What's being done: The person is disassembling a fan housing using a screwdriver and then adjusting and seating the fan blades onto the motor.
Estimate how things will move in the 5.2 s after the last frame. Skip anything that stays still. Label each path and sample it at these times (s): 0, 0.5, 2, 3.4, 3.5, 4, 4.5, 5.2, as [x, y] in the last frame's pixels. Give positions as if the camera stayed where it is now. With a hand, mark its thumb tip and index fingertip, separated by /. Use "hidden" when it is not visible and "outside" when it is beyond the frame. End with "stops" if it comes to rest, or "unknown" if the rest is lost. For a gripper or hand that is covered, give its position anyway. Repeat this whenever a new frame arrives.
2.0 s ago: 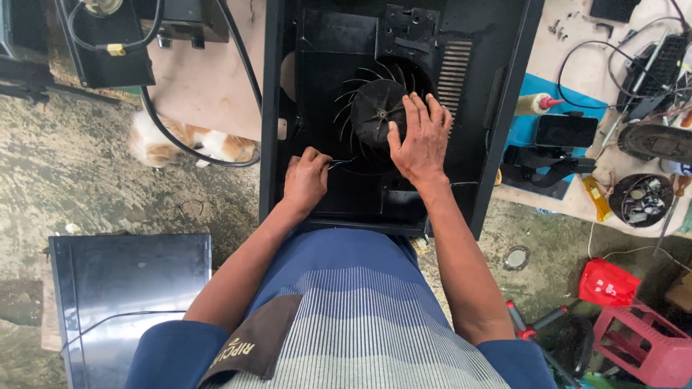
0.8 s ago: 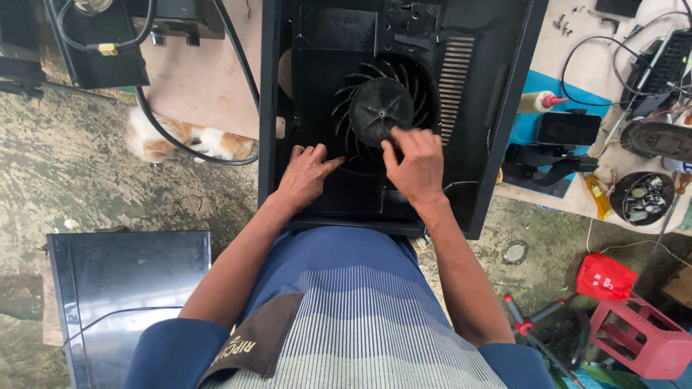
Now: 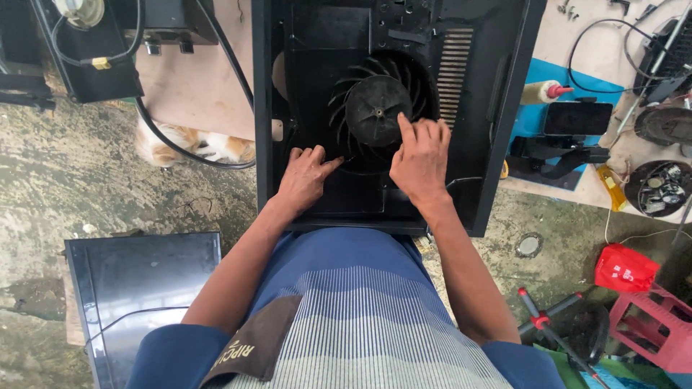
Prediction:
black fan impeller: [378, 110] [379, 109] [374, 102] [411, 97] [400, 112] [382, 113] [377, 110] [373, 106]
left hand: [323, 170]/[339, 164] [325, 169]/[340, 163] [326, 168]/[339, 163] [363, 129]/[366, 108] [359, 117]/[360, 91] [337, 95]/[351, 82] [330, 95]/[350, 98] [359, 115]/[326, 93]
right hand: [405, 147]/[401, 116] [412, 148]/[408, 114] [362, 141]/[382, 91] [412, 147]/[439, 78] [400, 158]/[424, 90] [374, 157]/[388, 104] [369, 152]/[378, 102] [370, 148]/[375, 100]

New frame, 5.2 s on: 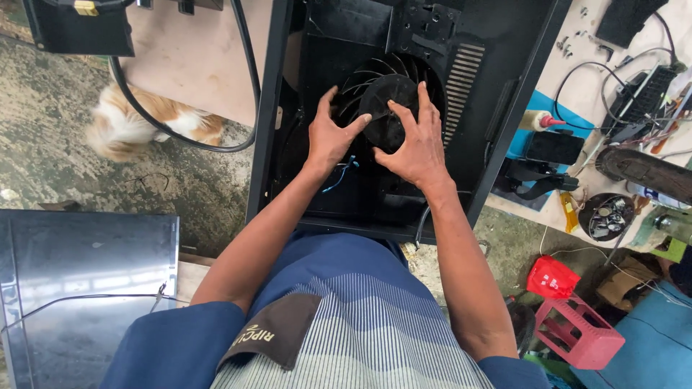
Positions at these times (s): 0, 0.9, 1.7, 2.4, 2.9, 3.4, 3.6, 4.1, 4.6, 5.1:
blue motor wires: [344, 170] [344, 170] [344, 170] [344, 170] [344, 170] [344, 170] [361, 182] [355, 176] [351, 171] [356, 170]
left hand: [371, 116]/[336, 86] [365, 121]/[335, 90] [366, 122]/[337, 93] [367, 121]/[339, 91] [369, 142]/[361, 104] [359, 148]/[356, 111] [362, 164]/[369, 137] [340, 205]/[359, 191] [344, 198]/[343, 195] [348, 192]/[358, 183]
right hand: [375, 151]/[389, 103] [375, 151]/[395, 109] [377, 152]/[398, 108] [376, 151]/[397, 109] [372, 148]/[398, 108] [370, 143]/[396, 112] [369, 142]/[397, 113] [364, 141]/[391, 107] [377, 146]/[385, 113] [384, 149]/[385, 114]

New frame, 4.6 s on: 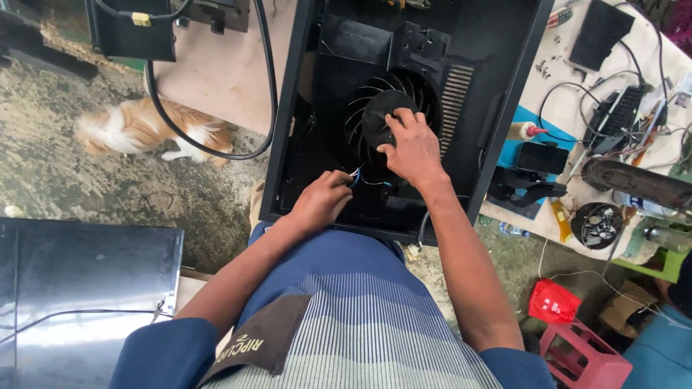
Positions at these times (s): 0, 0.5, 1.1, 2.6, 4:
blue motor wires: [357, 176] [360, 176] [349, 172] [344, 169] [346, 167]
left hand: [351, 198]/[350, 195] [354, 194]/[364, 184] [339, 175]/[348, 173] [330, 182]/[335, 182] [331, 183]/[337, 181]
right hand: [381, 150]/[388, 121] [388, 153]/[388, 121] [388, 157]/[388, 121] [378, 130]/[398, 132] [384, 139]/[402, 132]

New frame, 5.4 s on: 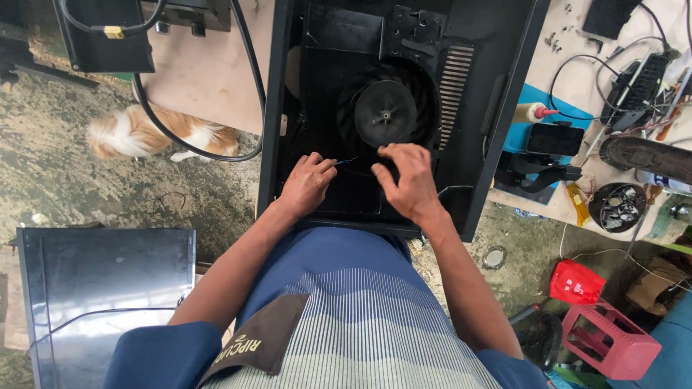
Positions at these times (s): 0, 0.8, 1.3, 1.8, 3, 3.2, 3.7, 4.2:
left hand: [328, 178]/[332, 176] [327, 179]/[332, 177] [327, 179]/[331, 177] [327, 179]/[332, 176] [326, 181]/[332, 177] [326, 180]/[332, 177] [334, 182]/[333, 178] [348, 183]/[339, 174]
right hand: [373, 165]/[381, 150] [385, 140]/[398, 117] [377, 147]/[390, 122] [367, 155]/[385, 129] [371, 153]/[391, 124] [351, 187]/[360, 156] [351, 159]/[380, 106] [375, 151]/[392, 101]

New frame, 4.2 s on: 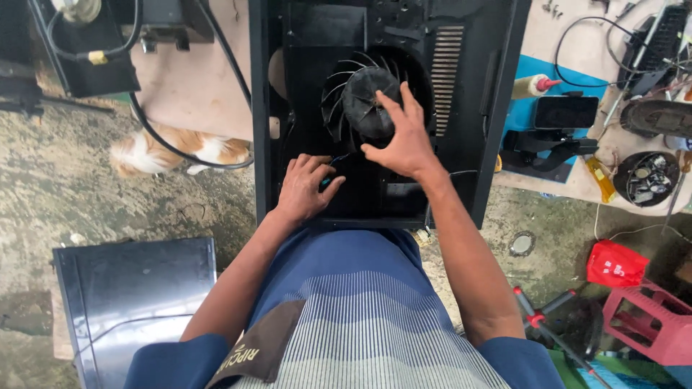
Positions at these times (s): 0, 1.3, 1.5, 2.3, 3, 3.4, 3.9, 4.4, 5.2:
black fan impeller: [368, 103] [481, 89] [530, 104] [564, 116] [642, 166] [666, 200] [685, 135] [663, 78] [617, 45]
blue motor wires: [334, 162] [339, 157] [340, 158] [339, 158] [343, 157] [343, 162] [350, 159] [351, 165] [347, 161]
left hand: [343, 181]/[334, 173] [325, 165]/[329, 158] [327, 167]/[331, 162] [333, 170]/[333, 167] [344, 176]/[338, 162] [350, 181]/[337, 162] [357, 186]/[342, 164] [361, 187]/[347, 167] [350, 193]/[338, 171]
right hand: [368, 146]/[378, 93] [494, 153]/[511, 100] [528, 160]/[541, 109] [576, 175]/[574, 133] [625, 229]/[634, 216] [626, 255]/[662, 230] [637, 177]/outside [617, 104]/[663, 73] [586, 81]/[619, 40]

